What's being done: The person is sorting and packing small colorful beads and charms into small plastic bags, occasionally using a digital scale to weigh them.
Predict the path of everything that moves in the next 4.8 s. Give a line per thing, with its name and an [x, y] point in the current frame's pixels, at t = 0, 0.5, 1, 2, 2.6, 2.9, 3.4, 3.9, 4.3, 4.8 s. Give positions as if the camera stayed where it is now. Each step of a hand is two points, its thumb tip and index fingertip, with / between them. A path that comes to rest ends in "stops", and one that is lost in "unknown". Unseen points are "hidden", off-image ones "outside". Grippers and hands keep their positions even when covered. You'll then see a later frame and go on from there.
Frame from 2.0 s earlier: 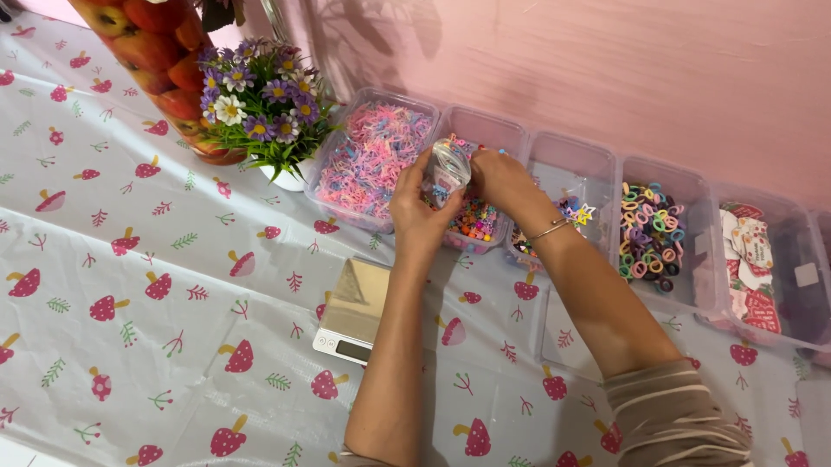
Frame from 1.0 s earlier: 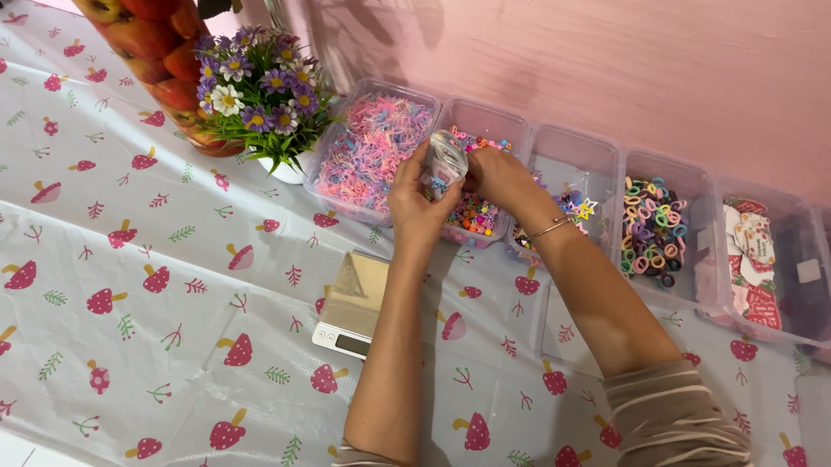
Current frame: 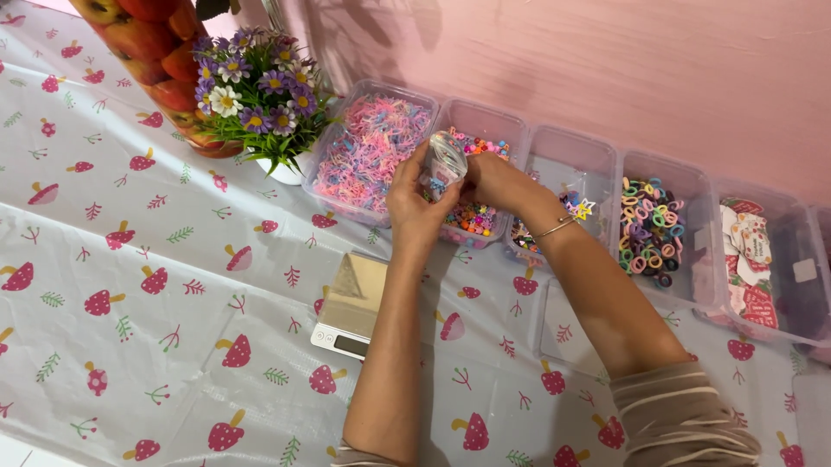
small clear zip pouch with colorful charms: [443, 165] [445, 167] [447, 165] [455, 177] [453, 174] [451, 176] [447, 170] [449, 170] [437, 165] [440, 162]
left hand: [459, 183]/[427, 141] [464, 182]/[425, 135] [460, 182]/[426, 136] [463, 194]/[446, 146] [461, 190]/[443, 146] [462, 189]/[441, 145] [461, 189]/[432, 146] [465, 189]/[437, 140] [449, 179]/[419, 139] [451, 181]/[419, 139]
right hand: [463, 203]/[468, 190] [465, 205]/[468, 193] [461, 167]/[458, 168] [463, 162]/[469, 157] [473, 155]/[469, 165] [459, 166]/[452, 158] [460, 163]/[439, 143] [452, 199]/[460, 179] [484, 143]/[486, 141] [459, 201]/[465, 192]

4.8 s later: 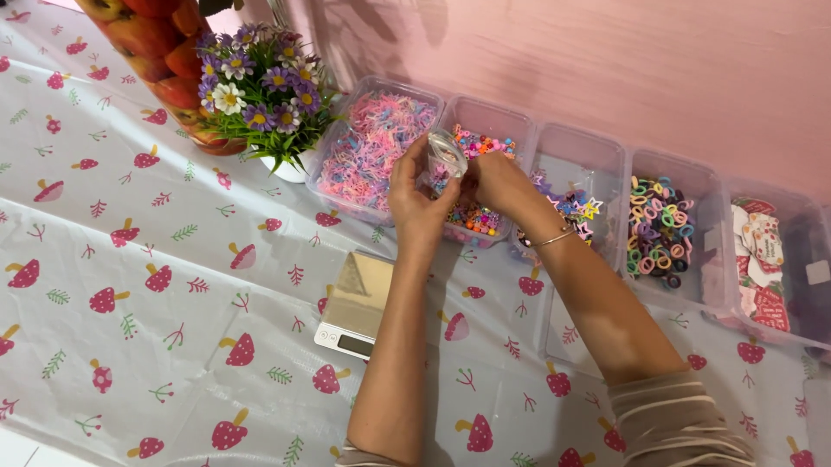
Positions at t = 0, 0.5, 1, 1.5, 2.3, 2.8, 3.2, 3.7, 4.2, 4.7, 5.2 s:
small clear zip pouch with colorful charms: [444, 161] [446, 163] [447, 164] [447, 165] [456, 170] [453, 176] [452, 174] [445, 161] stops
left hand: [456, 180]/[424, 137] [459, 183]/[429, 138] [459, 183]/[430, 138] [459, 183]/[430, 138] [466, 186]/[443, 143] [467, 187]/[440, 144] [470, 190]/[445, 146] [456, 180]/[422, 138] stops
right hand: [464, 200]/[469, 191] [453, 203]/[463, 195] [454, 203]/[467, 196] [460, 199]/[465, 198] [472, 161]/[469, 152] [467, 165]/[470, 167] [464, 167]/[459, 132] [494, 155]/[484, 148] [479, 192]/[475, 190] [457, 195]/[462, 191] [484, 183]/[474, 173]

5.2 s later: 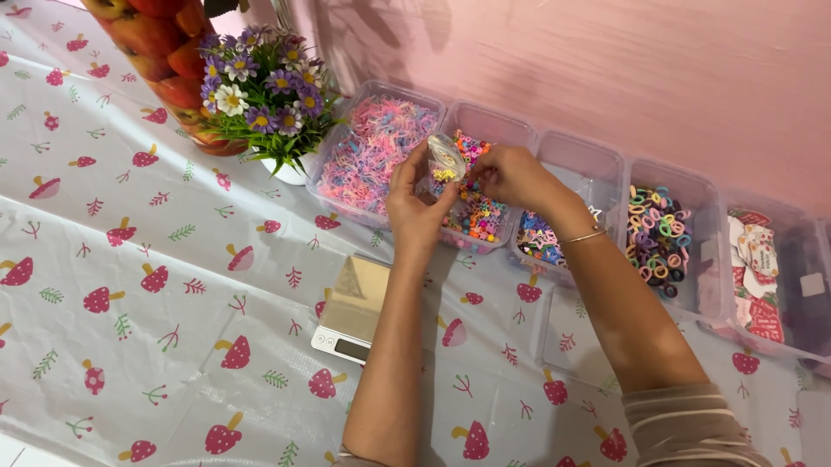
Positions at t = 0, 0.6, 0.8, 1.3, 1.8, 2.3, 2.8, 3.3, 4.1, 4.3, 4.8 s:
small clear zip pouch with colorful charms: [444, 163] [447, 164] [447, 166] [452, 168] [461, 170] [454, 173] [453, 174] [451, 169] stops
left hand: [457, 183]/[425, 142] [456, 186]/[428, 141] [456, 187]/[428, 141] [461, 188]/[436, 143] [464, 191]/[446, 148] [464, 190]/[444, 148] [469, 190]/[442, 148] [466, 188]/[434, 145] stops
right hand: [484, 186]/[474, 177] [474, 202]/[470, 197] [462, 215]/[465, 204] [458, 222]/[461, 206] [484, 146]/[485, 121] [465, 164]/[463, 155] [465, 167]/[471, 170] [470, 166]/[468, 168] [484, 178]/[482, 172] [484, 171]/[482, 165] [504, 155]/[497, 160]

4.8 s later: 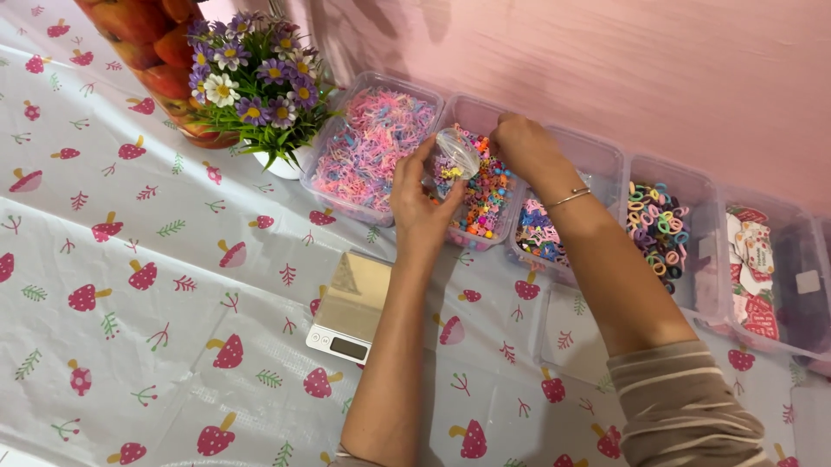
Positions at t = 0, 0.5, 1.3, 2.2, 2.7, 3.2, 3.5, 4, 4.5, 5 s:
small clear zip pouch with colorful charms: [454, 160] [456, 160] [454, 160] [458, 170] [456, 169] [456, 171] [487, 174] [656, 241] [819, 331] outside
left hand: [463, 182]/[432, 139] [463, 183]/[433, 138] [467, 179]/[427, 132] [469, 186]/[447, 138] [469, 186]/[441, 140] [470, 183]/[442, 138] [511, 206]/[473, 135] [668, 286]/[648, 185] [815, 382]/[810, 279] outside
right hand: [503, 151]/[497, 155] [493, 154]/[492, 150] [489, 164]/[489, 155] [483, 163]/[476, 159] [468, 161]/[466, 145] [471, 184]/[460, 144] [513, 180]/[513, 136] [707, 254]/[739, 197] outside outside

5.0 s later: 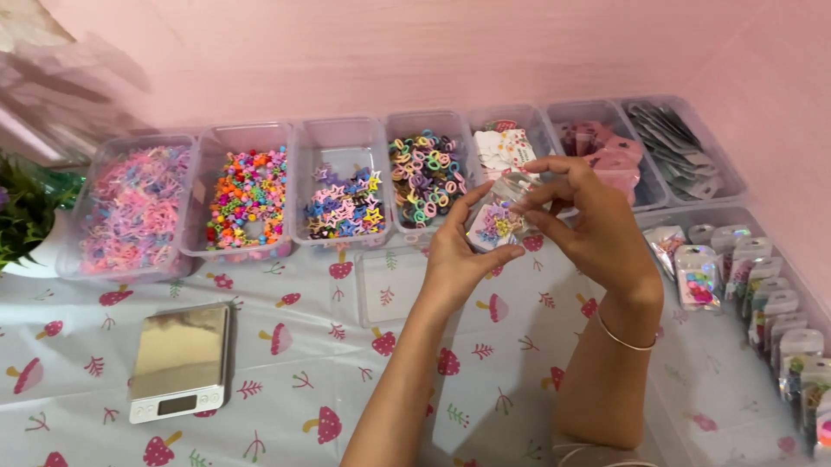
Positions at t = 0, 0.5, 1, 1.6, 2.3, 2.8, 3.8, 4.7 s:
small clear zip pouch with colorful charms: [503, 215] [537, 242] [516, 253] [501, 285] [519, 280] [521, 280] [512, 275] [516, 285]
left hand: [524, 248]/[494, 186] [535, 235]/[522, 234] [509, 230]/[503, 226] [477, 246]/[468, 249] [520, 296]/[500, 254] [519, 292]/[499, 271] [466, 239]/[487, 240] [514, 295]/[499, 223]
right hand: [527, 212]/[541, 187] [551, 228]/[542, 187] [528, 245]/[530, 241] [521, 266]/[526, 248] [514, 276]/[526, 251] [532, 261]/[555, 219] [519, 273]/[521, 245] [528, 271]/[529, 256]

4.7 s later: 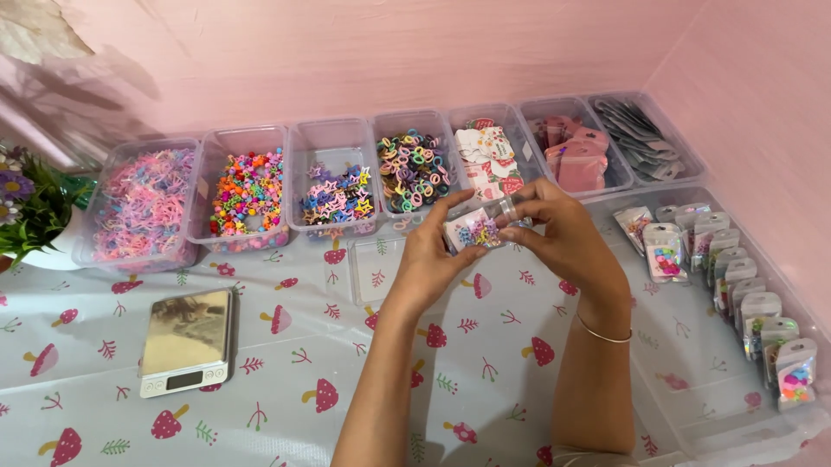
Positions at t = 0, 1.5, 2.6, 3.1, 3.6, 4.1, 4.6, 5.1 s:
small clear zip pouch with colorful charms: [480, 227] [510, 238] [759, 282] [702, 283] [690, 296] stops
empty holographic zip pouch: hidden hidden hidden hidden hidden [639, 128] [636, 135] [667, 93]
left hand: [489, 255]/[473, 193] [504, 230]/[493, 216] [737, 265]/[727, 266] [648, 280]/[648, 275] [649, 273]/[653, 272] [643, 254]/[652, 250] [637, 247]/[643, 244] [634, 248]/[638, 242]
right hand: [501, 234]/[501, 222] [520, 228]/[530, 208] [750, 269]/[745, 259] [689, 267]/[689, 261] [687, 254]/[683, 247] [656, 130]/[655, 130] [645, 134]/[646, 140] [685, 110]/[685, 108]

